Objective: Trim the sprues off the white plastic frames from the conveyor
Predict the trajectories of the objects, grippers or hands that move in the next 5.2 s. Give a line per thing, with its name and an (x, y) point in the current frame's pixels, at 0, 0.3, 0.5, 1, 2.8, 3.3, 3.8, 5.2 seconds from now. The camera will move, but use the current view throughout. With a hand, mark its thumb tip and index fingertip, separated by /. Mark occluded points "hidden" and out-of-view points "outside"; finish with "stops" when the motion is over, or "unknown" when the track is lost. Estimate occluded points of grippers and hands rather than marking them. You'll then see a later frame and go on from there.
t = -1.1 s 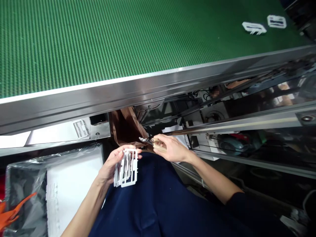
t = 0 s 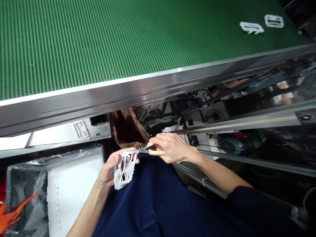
cutting pliers with cream handles: (150, 149) (149, 150) (148, 147) (134, 142) (86, 143) (94, 149) (100, 154) (29, 146)
stack of white plastic frames: (125, 170) (125, 171) (124, 169) (126, 159) (73, 155) outside outside hidden
left hand: (121, 156)/(134, 150) (121, 156)/(134, 150) (120, 154)/(132, 147) (123, 142)/(127, 137) (72, 163)/(78, 157) outside outside (55, 191)/(51, 200)
right hand: (155, 151)/(153, 146) (159, 150)/(154, 147) (155, 148)/(152, 146) (128, 155)/(134, 145) (77, 152)/(85, 144) unknown

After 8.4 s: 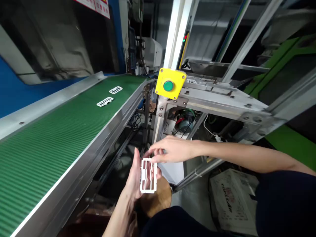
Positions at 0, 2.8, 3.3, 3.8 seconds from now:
right hand: (154, 161)/(151, 159) (212, 50)/(207, 44) (101, 108)/(96, 107) unknown

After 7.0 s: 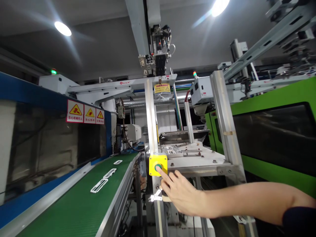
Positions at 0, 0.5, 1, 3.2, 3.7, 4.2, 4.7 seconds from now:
cutting pliers with cream handles: (160, 197) (160, 193) outside hidden hidden hidden hidden
right hand: (173, 200)/(163, 182) (171, 193)/(163, 181) outside unknown

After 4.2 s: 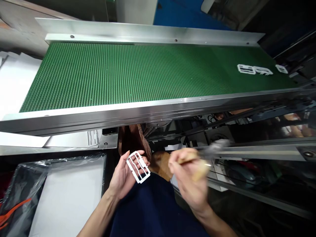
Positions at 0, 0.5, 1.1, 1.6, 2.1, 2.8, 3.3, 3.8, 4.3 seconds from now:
cutting pliers with cream handles: hidden (159, 161) (155, 163) (159, 173) (159, 176) (157, 175) (170, 158) (163, 165) (160, 166)
white plastic frame: (138, 167) (142, 166) (140, 173) (143, 189) (144, 191) (145, 192) (146, 181) (141, 180) (140, 183)
left hand: (131, 153)/(144, 151) (130, 154)/(133, 153) (132, 161)/(132, 166) (142, 176)/(136, 183) (142, 176)/(138, 183) (144, 176)/(139, 182) (148, 177)/(151, 163) (148, 169)/(153, 173) (149, 170)/(153, 179)

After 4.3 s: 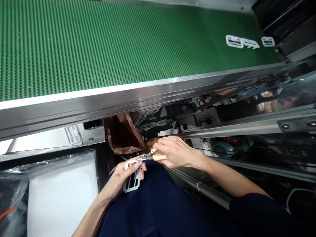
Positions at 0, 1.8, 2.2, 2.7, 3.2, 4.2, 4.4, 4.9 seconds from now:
cutting pliers with cream handles: (152, 155) hidden (152, 135) (140, 147) (143, 145) (145, 147) (144, 150) (146, 164)
white plastic frame: (132, 176) (128, 165) (138, 157) (118, 175) (103, 171) (99, 163) (105, 156) (113, 171)
white plastic frame: (235, 41) hidden (150, 150) (124, 157) (126, 156) (129, 158) (129, 162) (133, 180)
left hand: (140, 162)/(146, 170) (132, 142)/(133, 140) (153, 162)/(146, 142) (114, 159)/(124, 142) (116, 152)/(113, 154) (119, 151)/(117, 155) (120, 152)/(118, 157) (128, 168)/(126, 175)

